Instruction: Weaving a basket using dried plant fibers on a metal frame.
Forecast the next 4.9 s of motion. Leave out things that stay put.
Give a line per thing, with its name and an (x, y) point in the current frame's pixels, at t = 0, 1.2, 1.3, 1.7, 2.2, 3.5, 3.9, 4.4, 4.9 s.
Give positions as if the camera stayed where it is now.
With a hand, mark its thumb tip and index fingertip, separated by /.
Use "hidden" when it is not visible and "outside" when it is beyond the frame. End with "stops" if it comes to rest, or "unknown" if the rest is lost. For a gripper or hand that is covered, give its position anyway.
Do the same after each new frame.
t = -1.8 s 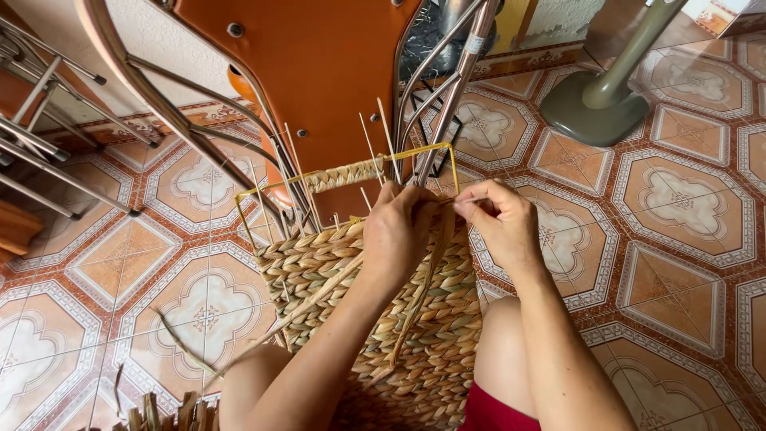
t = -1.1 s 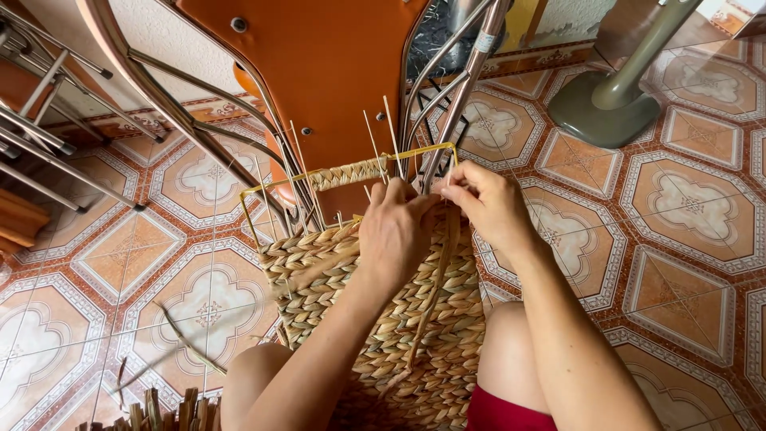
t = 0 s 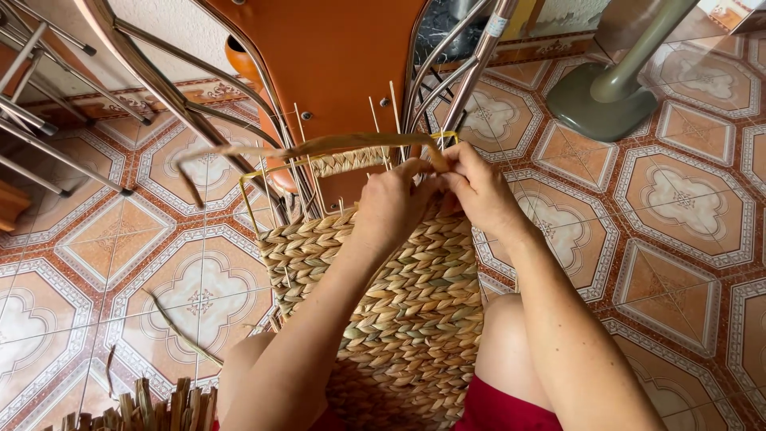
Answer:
long dried fiber strand: hidden (224, 291) (221, 270) (240, 249) (197, 101) (291, 295) (234, 277) (204, 275) (256, 368)
shorter bent dried fiber strand: (305, 148) (281, 253) (279, 261) (284, 255) hidden (416, 289) (408, 283) (266, 240) (308, 124)
left hand: (430, 179)/(426, 170) (402, 200)/(389, 188) (405, 204)/(385, 194) (400, 215)/(393, 197) (406, 221)/(397, 214) (392, 219)/(399, 195) (385, 233)/(378, 199) (381, 187)/(373, 180) (397, 219)/(387, 217)
right hand: (444, 172)/(441, 163) (432, 186)/(424, 179) (419, 199)/(408, 180) (421, 183)/(424, 182) (420, 180)/(422, 174) (414, 188)/(412, 182) (411, 180)/(414, 178) (397, 195)/(395, 183) (408, 177)/(409, 175)

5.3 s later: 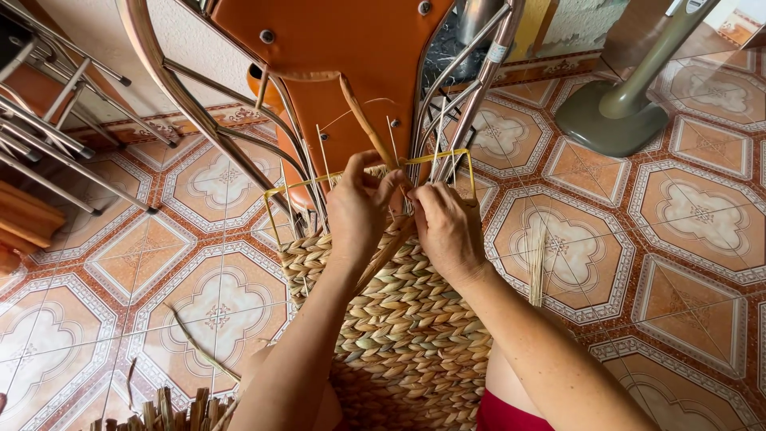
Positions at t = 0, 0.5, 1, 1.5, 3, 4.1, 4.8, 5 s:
long dried fiber strand: (377, 263) (266, 375) (267, 377) (269, 378) (363, 286) (245, 306) (199, 176) (252, 185)
shorter bent dried fiber strand: (357, 108) (353, 236) (351, 154) (401, 162) (373, 232) (510, 161) (501, 175) (491, 190)
left hand: (398, 176)/(382, 165) (416, 207)/(401, 204) (392, 219)/(384, 209) (391, 222)/(387, 199) (349, 238)/(356, 249) (392, 214)/(375, 219) (383, 206)/(390, 192) (387, 208)/(390, 191)
right hand: (418, 203)/(417, 201) (437, 182)/(425, 181) (413, 211)/(399, 207) (408, 226)/(394, 221) (400, 232)/(397, 221) (472, 176)/(463, 180) (461, 205)/(454, 201) (456, 224)/(450, 219)

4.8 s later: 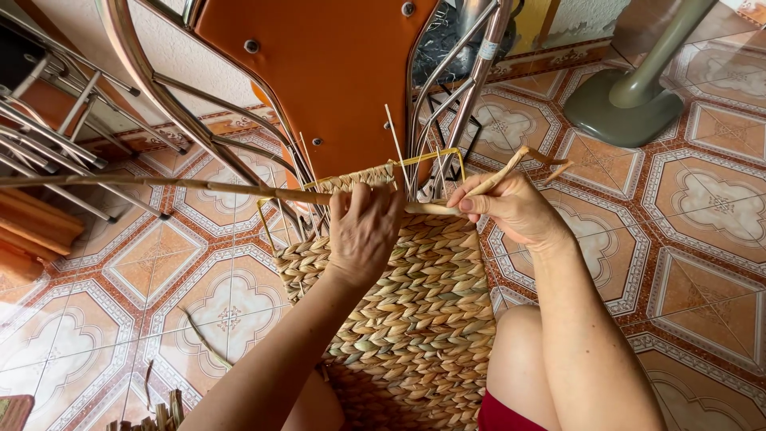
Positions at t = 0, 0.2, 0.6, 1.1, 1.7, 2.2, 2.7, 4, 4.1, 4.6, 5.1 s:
long dried fiber strand: (203, 186) (256, 192) (238, 205) (247, 213) (272, 214) (262, 163) (254, 189) (307, 238) (308, 237) (324, 214) (316, 221)
shorter bent dried fiber strand: (503, 174) (492, 189) (474, 236) (442, 303) (433, 305) (430, 298) (413, 308) (401, 286) stops
left hand: (386, 208)/(391, 193) (390, 210)/(392, 192) (386, 206)/(389, 199) (388, 216)/(390, 206) (404, 215)/(392, 211) (405, 201)/(394, 197) (396, 195)/(385, 190) (400, 218)/(387, 200) (404, 214)/(392, 201) (408, 206)/(388, 203) (393, 218)/(386, 198)
right hand: (462, 206)/(456, 201) (458, 225)/(452, 219) (442, 271)/(426, 265) (419, 195)/(411, 182) (410, 191)/(402, 194) (410, 193)/(408, 201) (410, 190)/(407, 198) (428, 183)/(423, 178) (423, 186)/(418, 182) (420, 184)/(418, 184) (440, 186)/(440, 188)

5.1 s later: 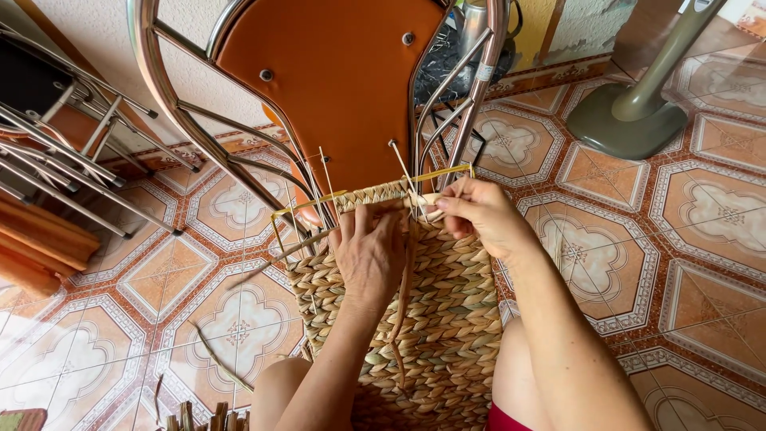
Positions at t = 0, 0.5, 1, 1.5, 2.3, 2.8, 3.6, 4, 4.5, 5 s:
long dried fiber strand: (323, 235) (357, 218) (426, 196) (478, 161) (592, 138) (278, 239) (523, 309) (518, 317) (484, 326) (489, 323)
shorter bent dried fiber strand: (405, 299) (400, 349) (396, 343) (387, 345) (391, 312) (393, 309) (396, 301) (440, 220) (431, 147) (459, 217)
left hand: (396, 231)/(389, 212) (416, 215)/(407, 214) (409, 217)/(394, 213) (408, 224)/(411, 210) (435, 233)/(425, 217) (400, 224)/(401, 225) (402, 246)/(411, 232) (403, 217)/(400, 217) (415, 197)/(411, 192) (415, 210)/(417, 211)
right hand: (441, 200)/(440, 202) (468, 190)/(464, 191) (481, 187)/(477, 186) (496, 179)/(489, 179) (592, 140)/(573, 137) (421, 218)/(418, 209) (458, 221)/(458, 214) (455, 223)/(453, 219) (422, 214)/(422, 210) (472, 217)/(480, 219)

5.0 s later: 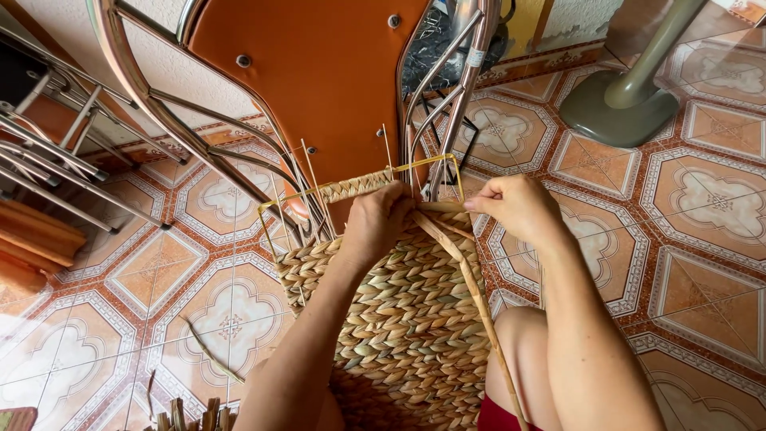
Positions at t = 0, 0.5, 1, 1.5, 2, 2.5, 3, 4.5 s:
woven basket panel on yellow metal frame: (385, 306) (399, 277) (401, 254) (392, 265) (381, 315) (379, 335) (378, 333) (362, 354)
long dried fiber strand: (485, 314) (488, 279) (477, 285) (502, 305) stops
shorter bent dried fiber strand: (455, 207) (474, 212) stops
dark metal scissors: hidden hidden hidden hidden hidden (589, 285) (487, 250) (446, 265)
left hand: (411, 200)/(413, 201) (426, 199)/(421, 198) (425, 200)/(420, 201) (395, 190)/(397, 182) (385, 192)/(380, 180) (396, 192)/(388, 190) (403, 193)/(396, 187) (347, 212)/(339, 217)
right hand: (469, 207)/(476, 209) (473, 243)/(468, 234) (465, 256)/(460, 245) (485, 279)/(480, 262) (510, 299)/(505, 277) (568, 309)/(578, 252) (490, 292)/(500, 243) (440, 304)/(451, 261)

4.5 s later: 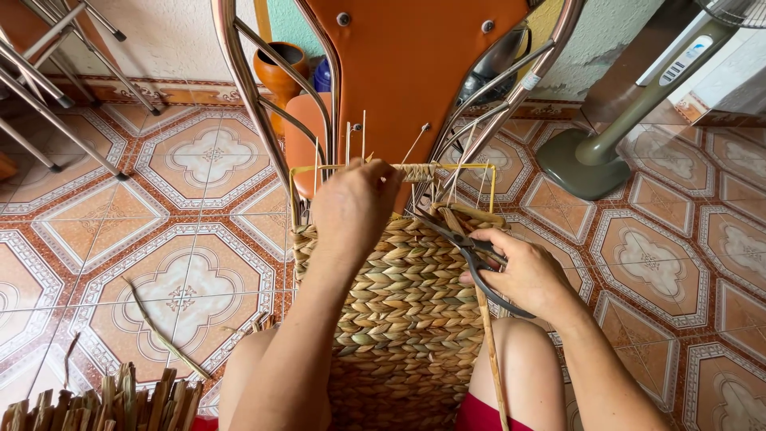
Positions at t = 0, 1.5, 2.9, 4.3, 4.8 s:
dark metal scissors: (467, 245) (464, 247) (438, 244) (429, 248) (430, 245)
left hand: (398, 170)/(385, 175) (391, 163)/(388, 168) (327, 150)/(298, 119) (379, 206)/(374, 202) (376, 205)/(372, 200)
right hand: (457, 279)/(469, 244) (462, 274)/(469, 239) (426, 279)/(429, 245) (426, 278)/(433, 236) (433, 272)/(435, 236)

